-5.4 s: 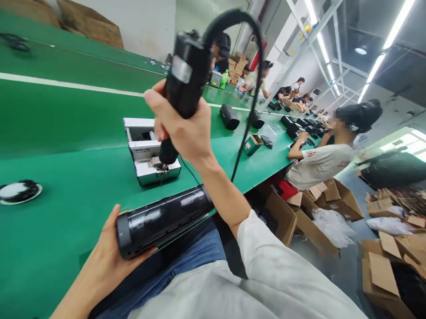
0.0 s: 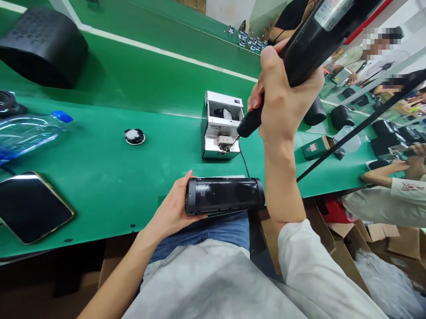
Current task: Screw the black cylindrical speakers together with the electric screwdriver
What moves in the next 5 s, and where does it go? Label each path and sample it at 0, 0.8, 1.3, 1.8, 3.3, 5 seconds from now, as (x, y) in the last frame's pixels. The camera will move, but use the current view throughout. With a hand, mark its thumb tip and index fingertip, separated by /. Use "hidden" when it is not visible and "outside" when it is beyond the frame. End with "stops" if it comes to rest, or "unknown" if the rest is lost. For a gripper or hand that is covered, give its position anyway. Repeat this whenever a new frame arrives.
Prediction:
black electric screwdriver: (296, 62) (325, 55) (232, 126) (280, 114) (336, 94) (311, 141)
black cylindrical speaker: (224, 196) (223, 196) (219, 197) (215, 198) (224, 196) hidden
right hand: (264, 47)/(270, 64) (226, 66)/(244, 87) (220, 141)/(216, 139) (242, 126)/(243, 114) (306, 64)/(302, 87) (275, 149)/(283, 141)

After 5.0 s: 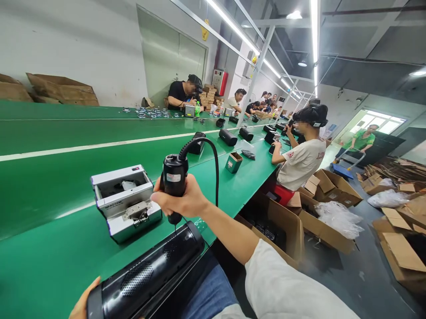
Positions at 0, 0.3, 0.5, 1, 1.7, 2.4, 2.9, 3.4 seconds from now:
black electric screwdriver: (175, 186) (178, 165) (151, 152) (128, 149) (150, 159) (194, 169) (197, 181) (186, 171)
black cylindrical speaker: hidden (149, 287) (160, 273) (160, 274) (160, 274) hidden hidden (150, 285)
right hand: (136, 214)/(158, 197) (133, 164)/(154, 156) (101, 156)/(131, 148) (83, 157)/(116, 158) (124, 163)/(136, 166) (164, 173)/(178, 172) (167, 196)/(185, 189) (153, 186)/(165, 172)

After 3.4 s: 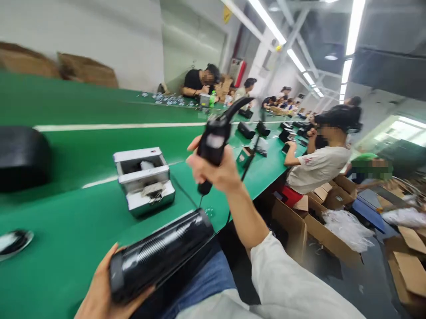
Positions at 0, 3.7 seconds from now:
black electric screwdriver: (212, 153) (184, 148)
right hand: (181, 163)/(189, 152) (135, 141)/(160, 136)

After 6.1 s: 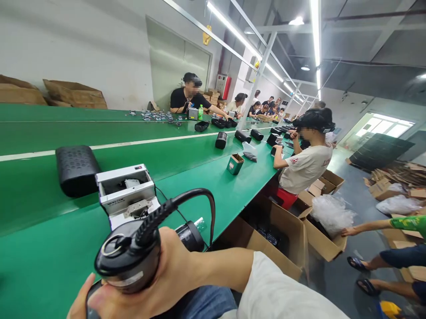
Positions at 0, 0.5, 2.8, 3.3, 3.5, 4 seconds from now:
black electric screwdriver: (131, 263) (170, 176) (207, 142) (179, 134) (131, 151) hidden
black cylindrical speaker: hidden (146, 286) (145, 284) (158, 267) (157, 272) (150, 277)
right hand: outside/(114, 283) (133, 188)/(142, 164) (178, 125)/(190, 133) (148, 132)/(162, 134) (86, 155)/(122, 161) unknown

